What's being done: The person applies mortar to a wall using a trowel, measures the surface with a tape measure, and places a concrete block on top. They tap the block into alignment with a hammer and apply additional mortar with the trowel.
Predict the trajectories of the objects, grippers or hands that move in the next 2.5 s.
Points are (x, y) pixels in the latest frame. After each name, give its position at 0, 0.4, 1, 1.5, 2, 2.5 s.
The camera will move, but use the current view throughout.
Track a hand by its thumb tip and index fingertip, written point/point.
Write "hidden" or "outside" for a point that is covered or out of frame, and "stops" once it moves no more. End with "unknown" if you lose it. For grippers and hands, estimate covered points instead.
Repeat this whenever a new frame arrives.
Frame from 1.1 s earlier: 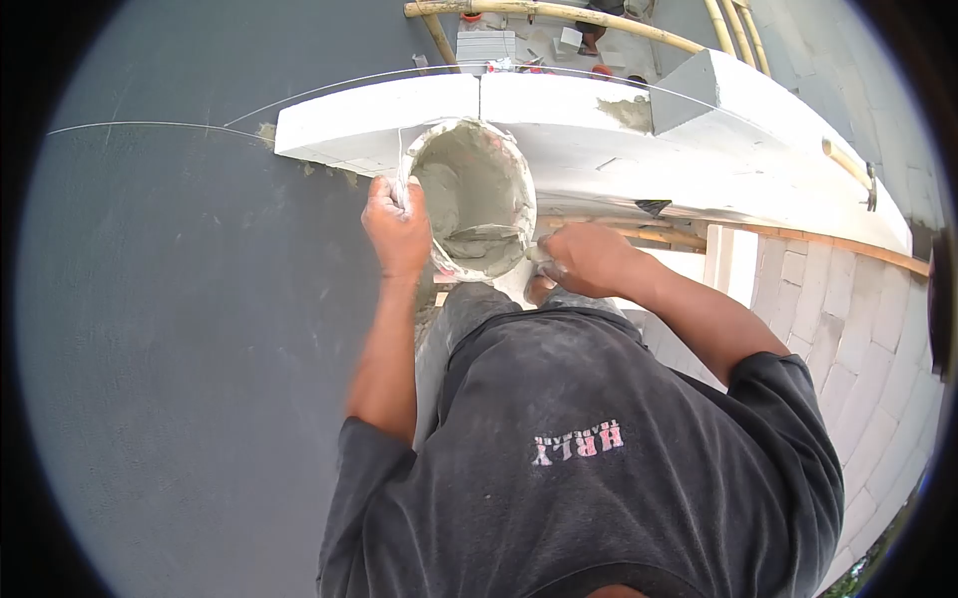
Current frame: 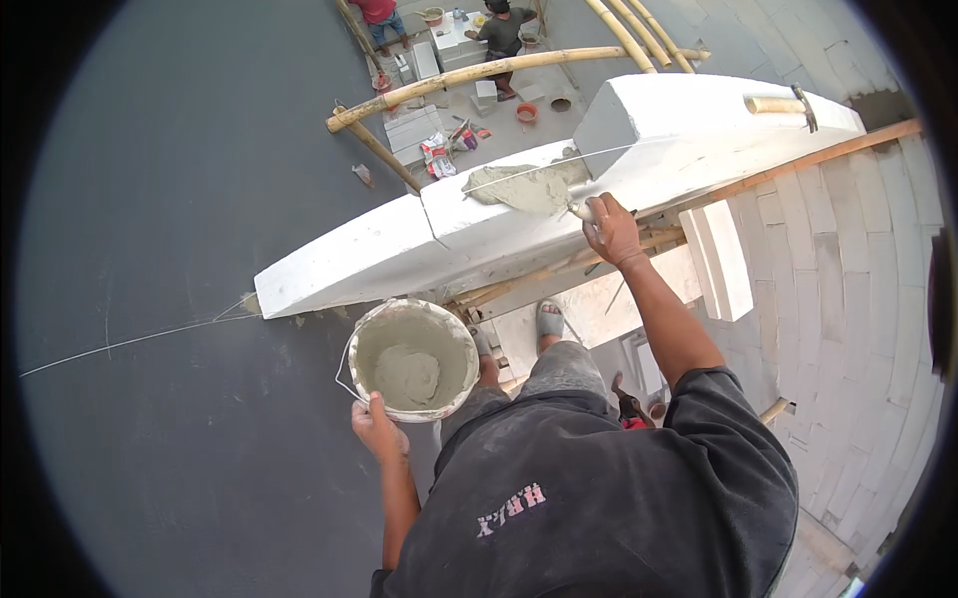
white mortar bucket: (413, 360) (411, 372) (403, 356) (390, 374) (381, 382) (378, 372)
wooden-handled trowel: (554, 197) (564, 250) (577, 221) (504, 248) (395, 292) (399, 356)
left hand: (372, 391)/(376, 402) (370, 398)/(373, 407) (367, 378)/(370, 387) (359, 396)/(363, 406) (355, 408)/(359, 417) (352, 403)/(359, 412)
right hand: (586, 222)/(587, 202) (575, 285)/(586, 278) (594, 247)/(606, 280) (531, 259)/(510, 285) (407, 305)/(405, 323) (438, 374)/(453, 371)

